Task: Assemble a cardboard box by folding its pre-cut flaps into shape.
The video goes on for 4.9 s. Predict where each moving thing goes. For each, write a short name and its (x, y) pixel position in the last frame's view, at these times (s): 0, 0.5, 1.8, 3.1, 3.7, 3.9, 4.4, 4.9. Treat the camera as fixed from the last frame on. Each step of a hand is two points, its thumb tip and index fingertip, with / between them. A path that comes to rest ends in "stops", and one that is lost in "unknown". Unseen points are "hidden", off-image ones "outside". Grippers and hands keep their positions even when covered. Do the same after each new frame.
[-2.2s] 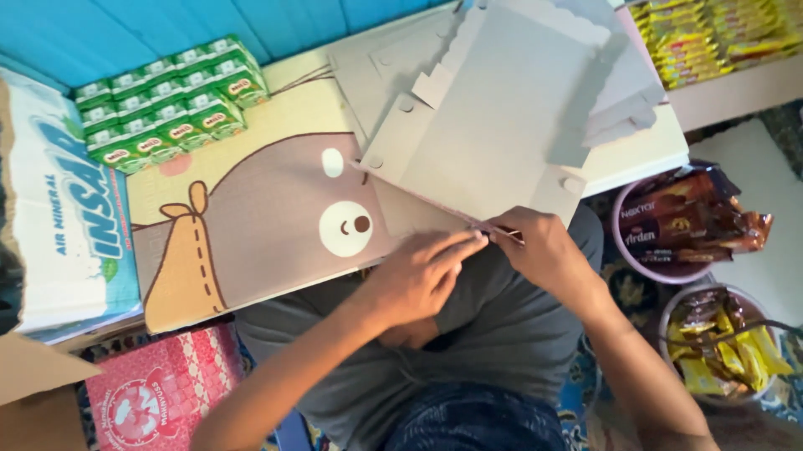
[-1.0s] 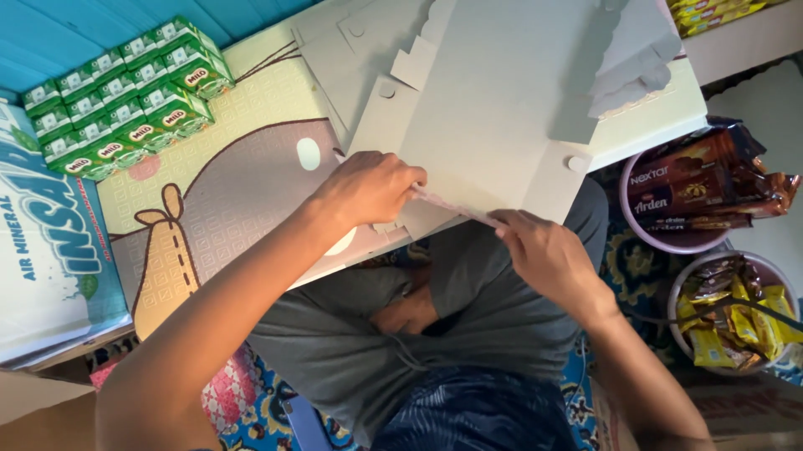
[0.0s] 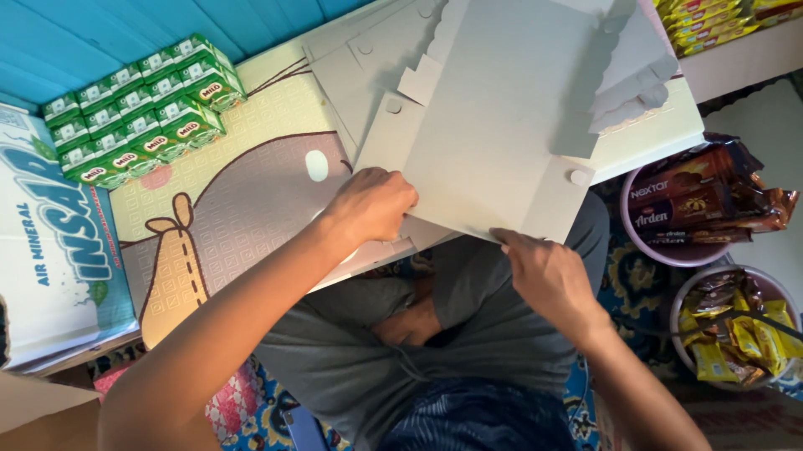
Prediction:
cardboard box blank with pink printed outside: (494, 106) (497, 106) (481, 111) stops
left hand: (395, 216)/(397, 216) (392, 210)/(395, 213) (383, 225)/(390, 220) (403, 229)/(414, 210) (406, 226)/(416, 215) (382, 218)/(394, 209) (396, 202)/(398, 202) (385, 208)/(400, 207)
right hand: (512, 250)/(499, 237) (509, 253)/(497, 240) (488, 265)/(481, 246) (484, 255)/(480, 230) (476, 251)/(472, 235) (467, 255)/(466, 241) (478, 240)/(477, 219) (495, 251)/(491, 233)

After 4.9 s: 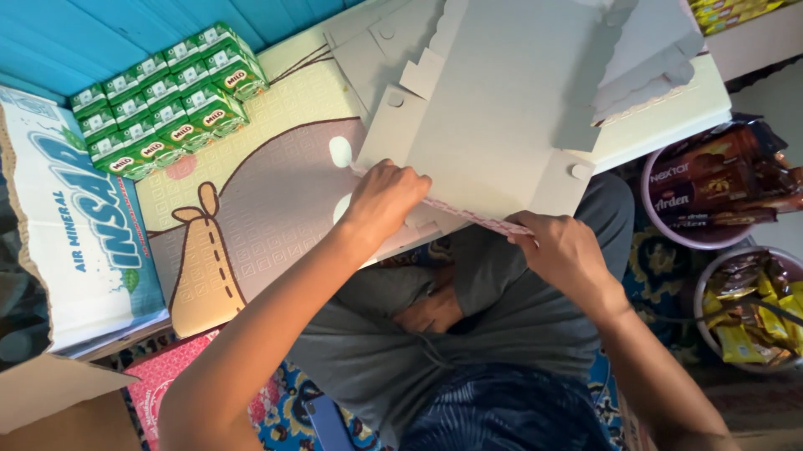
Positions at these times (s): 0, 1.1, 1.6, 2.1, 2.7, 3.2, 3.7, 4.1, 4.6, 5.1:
cardboard box blank with pink printed outside: (498, 100) (497, 100) (497, 102) (500, 103) (493, 104) (436, 145) (386, 166) (387, 167) (399, 150) (405, 145)
left hand: (400, 199)/(415, 197) (403, 192)/(414, 196) (442, 203)/(452, 204) (426, 227)/(429, 200) (398, 202)/(418, 204) (306, 211)/(325, 172) (244, 230)/(258, 188) (346, 203)/(342, 154) (423, 130)/(396, 92) (418, 114)/(391, 77)
right hand: (513, 239)/(508, 221) (510, 247)/(507, 222) (486, 222)/(485, 204) (511, 252)/(510, 234) (512, 248)/(502, 225) (396, 299)/(384, 257) (287, 366)/(291, 283) (435, 163)/(458, 117) (564, 111)/(582, 83) (564, 111)/(573, 98)

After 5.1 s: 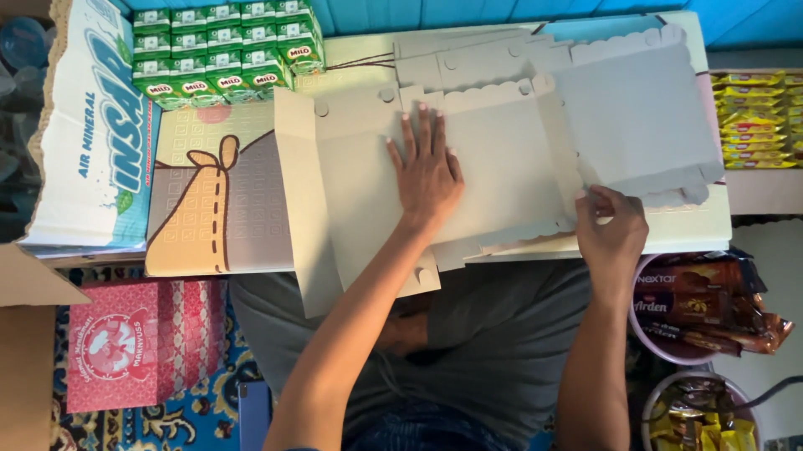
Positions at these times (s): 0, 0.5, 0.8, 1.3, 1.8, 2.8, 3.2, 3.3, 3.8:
left hand: (451, 155)/(439, 114) (454, 152)/(445, 113) (451, 149)/(443, 111) (451, 151)/(441, 111) (455, 150)/(444, 113) (472, 193)/(456, 156) stops
right hand: (583, 199)/(594, 190) (582, 197)/(590, 188) (577, 193)/(588, 184) (575, 193)/(594, 174) (546, 205)/(582, 173) (560, 216)/(595, 188) (522, 228)/(550, 192) (510, 232)/(528, 197) (501, 239)/(529, 206)

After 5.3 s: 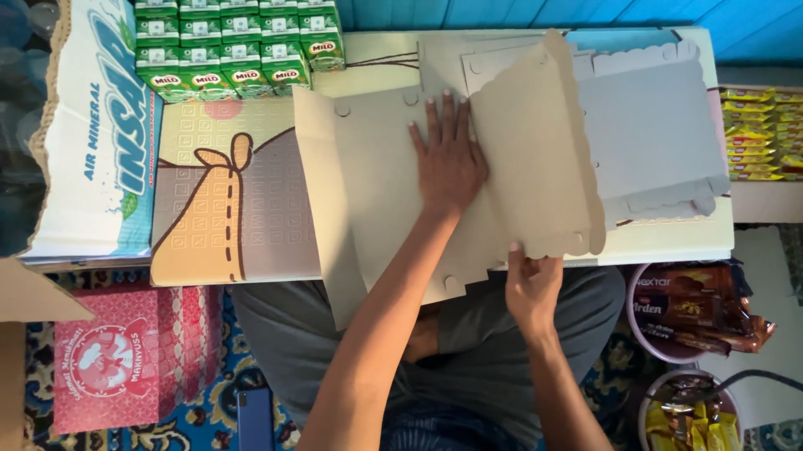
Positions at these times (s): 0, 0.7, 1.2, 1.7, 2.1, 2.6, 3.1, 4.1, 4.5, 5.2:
cardboard box blank with pink printed outside: (457, 179) (459, 178) (450, 177) (450, 180) (437, 183) (452, 178) (461, 177) (448, 185) (460, 184) (450, 184)
left hand: (473, 140)/(463, 100) (473, 140)/(465, 98) (486, 200)/(475, 162) (483, 203)/(476, 163) (486, 206)/(476, 164) (483, 208)/(481, 165) (483, 167)/(481, 135) (478, 156)/(475, 118) (483, 155)/(481, 110) (481, 151)/(478, 109)
right hand: (520, 245)/(547, 214) (521, 241)/(534, 225) (522, 238)/(537, 219) (516, 239)/(508, 256) (505, 256)/(499, 207) (537, 237)/(562, 213) (679, 163)/(624, 137) (494, 171)/(486, 139) (580, 167)/(579, 140) (518, 165)/(515, 134)

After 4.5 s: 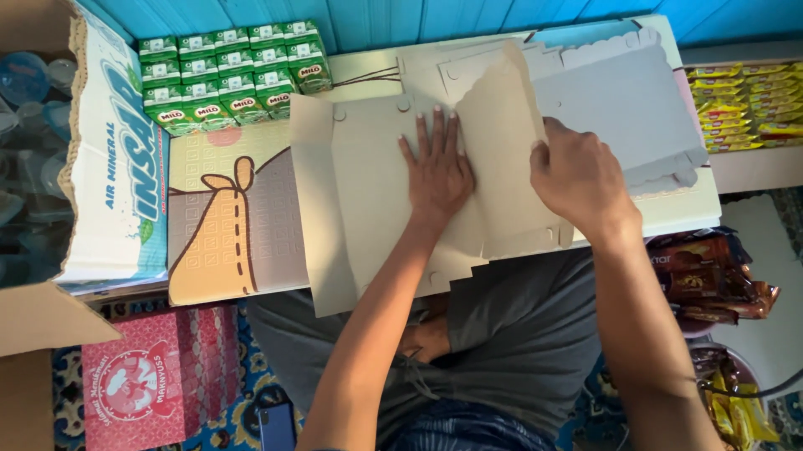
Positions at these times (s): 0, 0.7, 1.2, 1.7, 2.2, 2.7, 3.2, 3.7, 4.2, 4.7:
cardboard box blank with pink printed outside: (442, 184) (433, 186) (441, 183) (431, 189) (438, 183) (436, 188) (423, 190) (429, 189) (449, 184) (485, 144)
left hand: (461, 156)/(455, 115) (460, 152)/(452, 115) (459, 152)/(453, 112) (459, 151)/(454, 113) (464, 178)/(452, 139) (474, 215)/(461, 179) (466, 231)/(462, 201) (475, 215)/(461, 179) (482, 231)/(464, 196) (438, 153)/(417, 94)
right hand: (545, 154)/(544, 130) (488, 158)/(484, 131) (529, 150)/(533, 131) (487, 177)/(491, 135) (554, 215)/(569, 149) (524, 235)/(534, 164) (453, 252)/(439, 195) (497, 234)/(519, 185) (518, 230)/(527, 216) (559, 101)/(571, 82)

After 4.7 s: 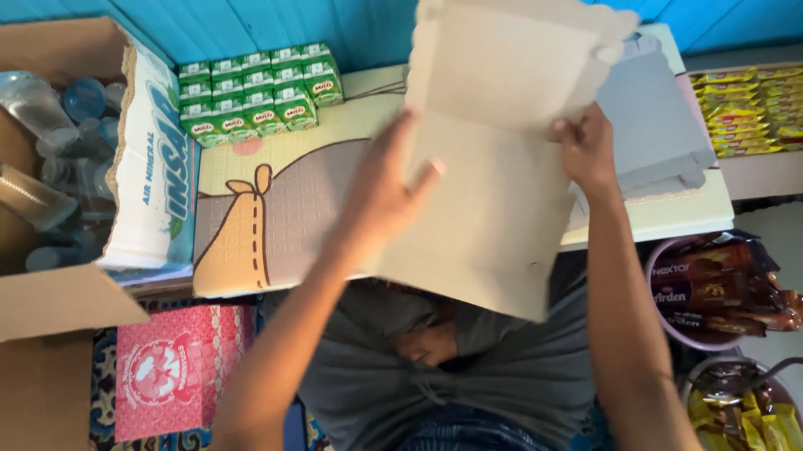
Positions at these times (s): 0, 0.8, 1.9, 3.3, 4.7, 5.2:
cardboard box blank with pink printed outside: (487, 157) (457, 166) (455, 176) (457, 188) (456, 183) (450, 153)
left hand: (437, 163)/(417, 111) (396, 143)/(384, 138) (391, 143)/(388, 138) (405, 149)/(404, 139) (404, 146)/(402, 136) (386, 119)/(375, 100)
right hand: (562, 116)/(572, 97) (489, 122)/(503, 98) (504, 134)/(511, 123) (494, 145)/(493, 127) (490, 141)/(488, 123) (482, 103)/(494, 103)

